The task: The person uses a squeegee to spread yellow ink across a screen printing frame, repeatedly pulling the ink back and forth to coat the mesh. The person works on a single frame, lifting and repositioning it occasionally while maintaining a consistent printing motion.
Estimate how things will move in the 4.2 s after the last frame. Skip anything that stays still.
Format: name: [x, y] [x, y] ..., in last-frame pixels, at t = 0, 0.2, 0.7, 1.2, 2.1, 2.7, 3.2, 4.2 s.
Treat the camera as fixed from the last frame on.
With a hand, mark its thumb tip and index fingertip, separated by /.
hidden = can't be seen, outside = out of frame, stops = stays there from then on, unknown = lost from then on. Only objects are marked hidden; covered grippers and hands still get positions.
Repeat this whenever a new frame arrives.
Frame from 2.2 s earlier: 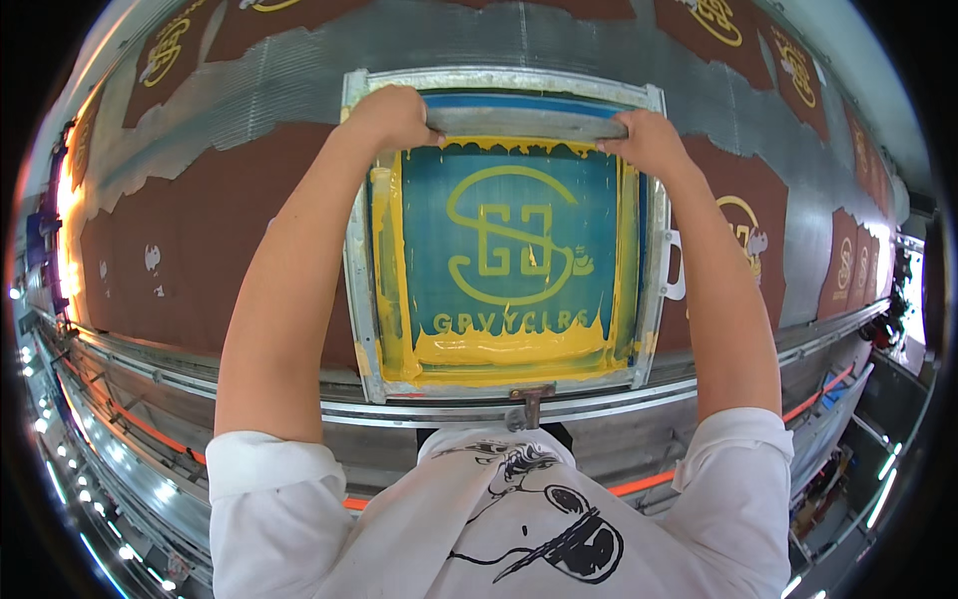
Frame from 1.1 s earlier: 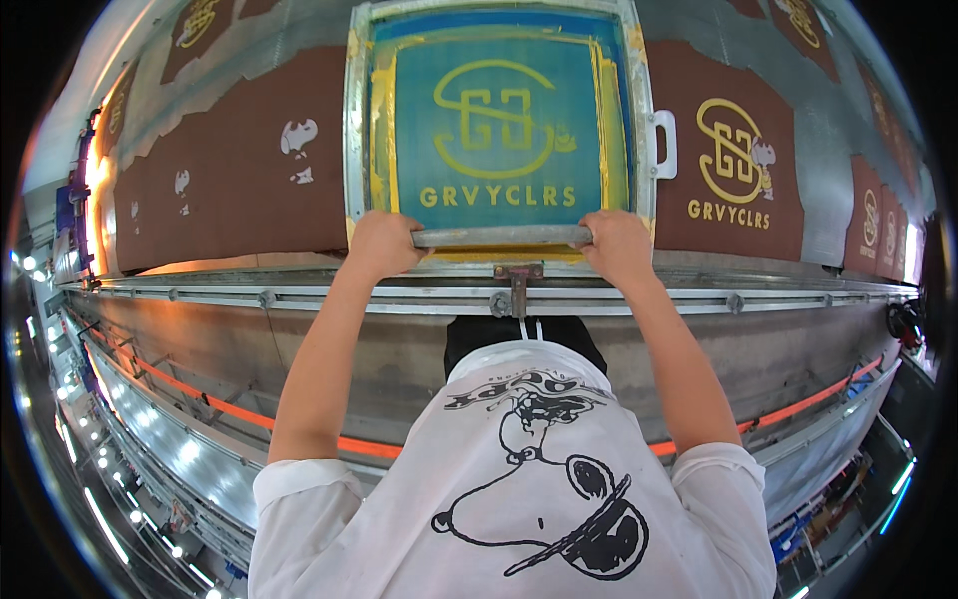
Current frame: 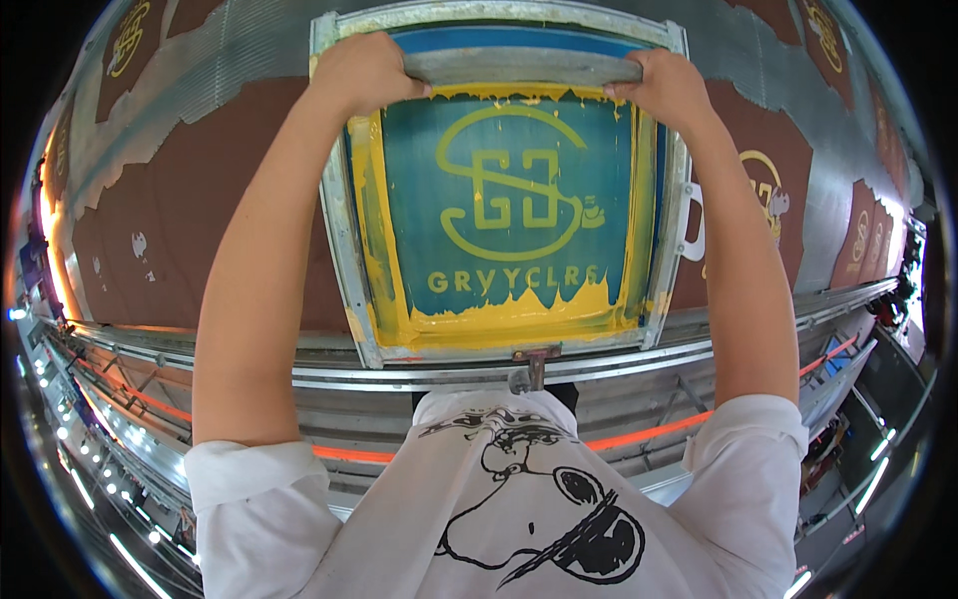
squeegee with grey handle and yellow-inked blade: [518, 69] [519, 100] [518, 316] [535, 297] [515, 277] [517, 55] [524, 117] [521, 342]
aluminium screen printing frame with blue-green mesh: [506, 192] [506, 192] [506, 192] [506, 192] [506, 192] [517, 175] [523, 187] [492, 166]
left hand: [423, 91]/[387, 86] [417, 125]/[387, 110] [440, 332]/[424, 306] [484, 313]/[457, 287] [490, 294]/[439, 250] [488, 76]/[450, 56] [493, 140]/[506, 111] [500, 360]/[508, 335]
right hand: [610, 88]/[625, 62] [606, 119]/[622, 99] [600, 310]/[604, 296] [591, 304]/[610, 275] [629, 228]/[630, 217] [707, 181]/[699, 187] [727, 180]/[716, 188] [712, 161]/[709, 148]

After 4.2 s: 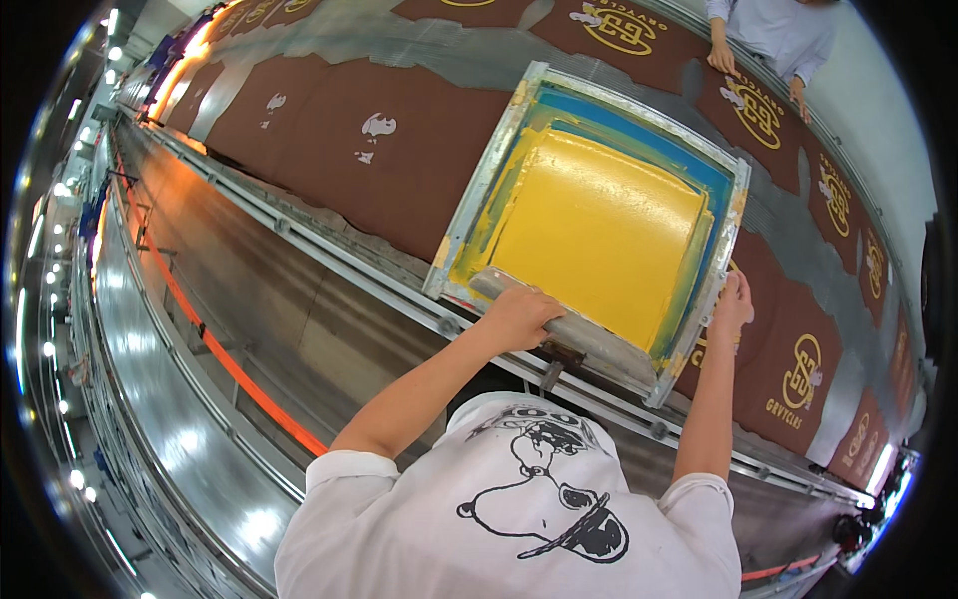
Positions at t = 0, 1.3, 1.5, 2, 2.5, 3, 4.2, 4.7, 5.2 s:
squeegee with grey handle and yellow-inked blade: [566, 325] [611, 225] [622, 215] [631, 231] [634, 235] [621, 224] [639, 169] [565, 316] [632, 184]
left hand: [542, 333]/[560, 314] [580, 225]/[592, 211] [594, 215]/[604, 199] [597, 227]/[605, 213] [602, 231]/[608, 213] [597, 227]/[602, 214] [579, 149]/[565, 130] [504, 291]/[502, 268] [570, 170]/[549, 151]
right hand: [732, 273]/[733, 271] [802, 312]/[787, 294] [841, 524]/[824, 472] outside/[796, 582] outside [675, 280]/[712, 254] [688, 207]/[701, 203] [628, 350]/[637, 341] [684, 225]/[699, 224]

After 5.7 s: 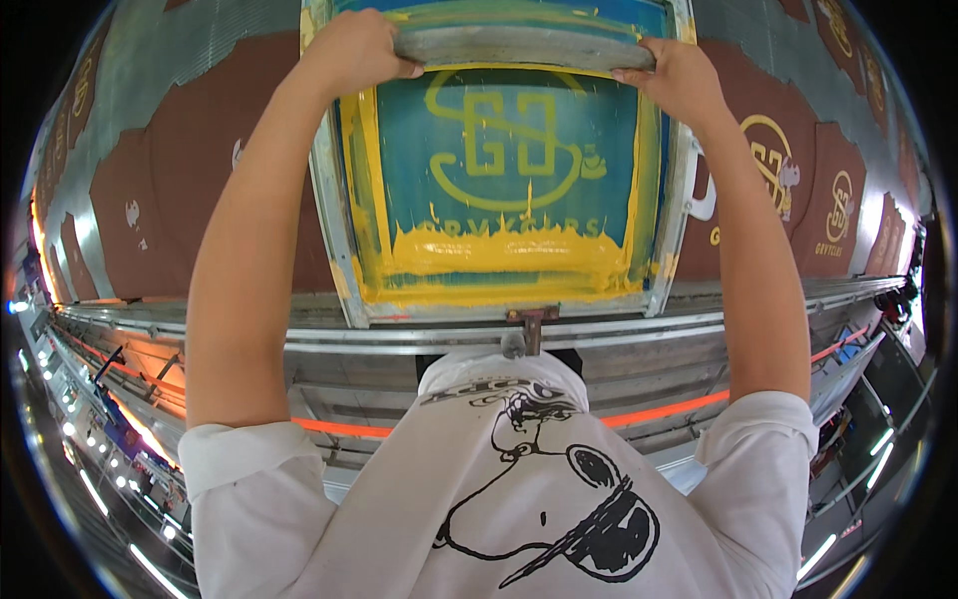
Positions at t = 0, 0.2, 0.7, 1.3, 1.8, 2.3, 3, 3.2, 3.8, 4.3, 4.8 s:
squeegee with grey handle and yellow-inked blade: [519, 49] [519, 164] [513, 260] [516, 12] [515, 154] [540, 248] [533, 235] [530, 235] [513, 7] [513, 137] [500, 303]
aluminium screen printing frame with blue-green mesh: [503, 150] [503, 150] [503, 150] [503, 150] [503, 150] [503, 150] [503, 150] [513, 130] [515, 128] [519, 128] [502, 108]
left hand: [414, 72]/[392, 49] [419, 185]/[398, 159] [422, 276]/[402, 250] [414, 39]/[391, 23] [414, 176]/[393, 153] [484, 272]/[457, 236] [520, 258]/[476, 212] [516, 258]/[471, 206] [483, 24]/[459, 2] [477, 158]/[495, 126] [460, 314]/[484, 293]
right hand: [617, 74]/[638, 58] [615, 178]/[631, 158] [602, 264]/[620, 249] [616, 38]/[634, 19] [608, 162]/[630, 146] [606, 256]/[620, 238] [611, 232]/[622, 210] [692, 170]/[690, 163] [714, 135]/[709, 135] [730, 118]/[723, 117] [746, 98]/[738, 98]

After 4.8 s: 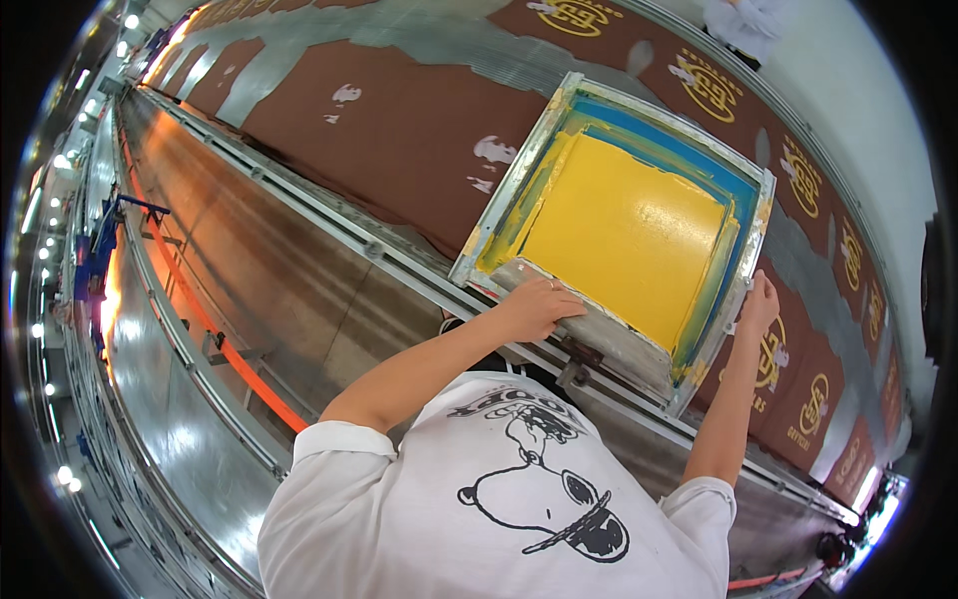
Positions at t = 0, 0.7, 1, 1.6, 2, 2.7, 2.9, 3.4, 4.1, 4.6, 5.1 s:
squeegee with grey handle and yellow-inked blade: [587, 325] [593, 348] [593, 339] [594, 338] [594, 339] [604, 372] [663, 325] [759, 401] [765, 377] [538, 297] [173, 447]
aluminium screen printing frame with blue-green mesh: [621, 240] [611, 248] [617, 257] [622, 254] [649, 264] stops
left hand: [554, 323]/[583, 311] [569, 341]/[588, 327] [574, 337]/[591, 329] [574, 336]/[594, 329] [583, 341]/[595, 329] [593, 373]/[613, 361] [554, 370]/[564, 357] [322, 400]/[332, 402] [213, 385]/[226, 382] [129, 288]/[142, 278] [127, 244]/[140, 234]
right hand: [759, 272]/[755, 277] [725, 306]/[724, 305] [724, 308]/[726, 308] [724, 304]/[730, 305] [629, 376]/[643, 353] [635, 403]/[646, 393] [675, 396]/[688, 385] [728, 400]/[759, 379] [748, 432]/[767, 376] [455, 458]/[594, 349] [156, 420]/[216, 361]

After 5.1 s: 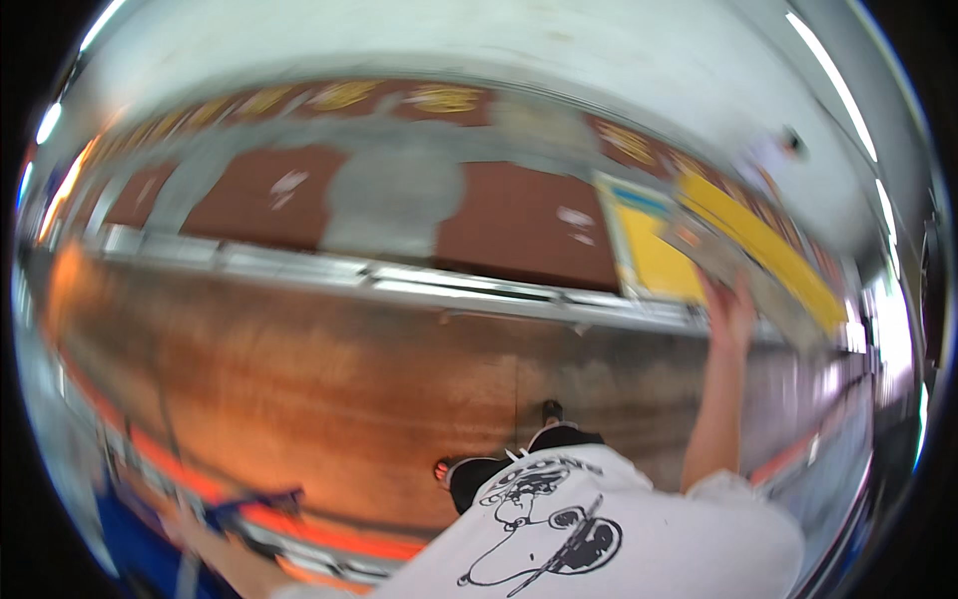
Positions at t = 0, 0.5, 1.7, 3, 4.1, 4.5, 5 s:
squeegee with grey handle and yellow-inked blade: [748, 262] [765, 318] [741, 211] [677, 226] [660, 209] [659, 213] [684, 284]
aluminium screen printing frame with blue-green mesh: [656, 240] [656, 240] [656, 240] [649, 264] [665, 248] stops
left hand: [144, 461]/[158, 443] [293, 426]/[323, 412] [657, 184]/[653, 187] [663, 226]/[659, 220] [638, 210]/[627, 204] [639, 213]/[627, 206] [660, 282]/[652, 276]
right hand: [743, 266]/[732, 246] [758, 319]/[755, 304] [739, 232]/[741, 226] [707, 251]/[706, 252] [684, 219]/[684, 212] [681, 224]/[683, 220] [706, 289]/[708, 283]

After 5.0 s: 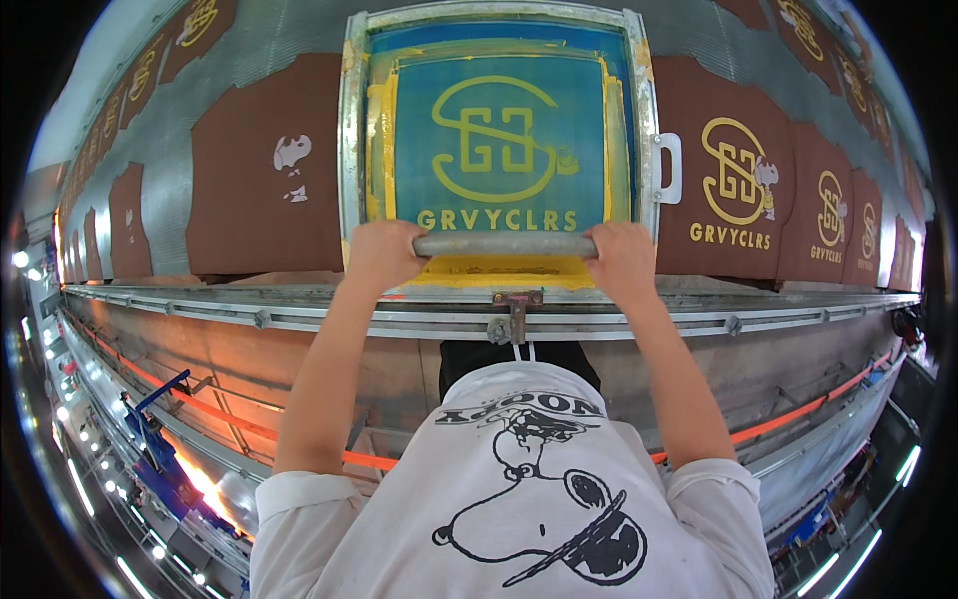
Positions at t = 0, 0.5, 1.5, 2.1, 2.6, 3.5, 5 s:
squeegee with grey handle and yellow-inked blade: [504, 246] [499, 147] [504, 198] [505, 163] [503, 42] [510, 266] [331, 251]
aluminium screen printing frame with blue-green mesh: [500, 147] [500, 147] [500, 147] [500, 147] [500, 147] [500, 147] [349, 145]
left hand: [427, 251]/[419, 235] [428, 167]/[406, 153] [427, 211]/[416, 196] [428, 183]/[410, 173] [429, 56]/[411, 45] [437, 282]/[431, 255] [334, 264]/[317, 245]
right hand: [585, 251]/[593, 239] [584, 161]/[606, 149] [584, 205]/[595, 188] [587, 177]/[605, 164] [576, 54]/[593, 38] [582, 267]/[596, 244] [488, 110]/[505, 100]

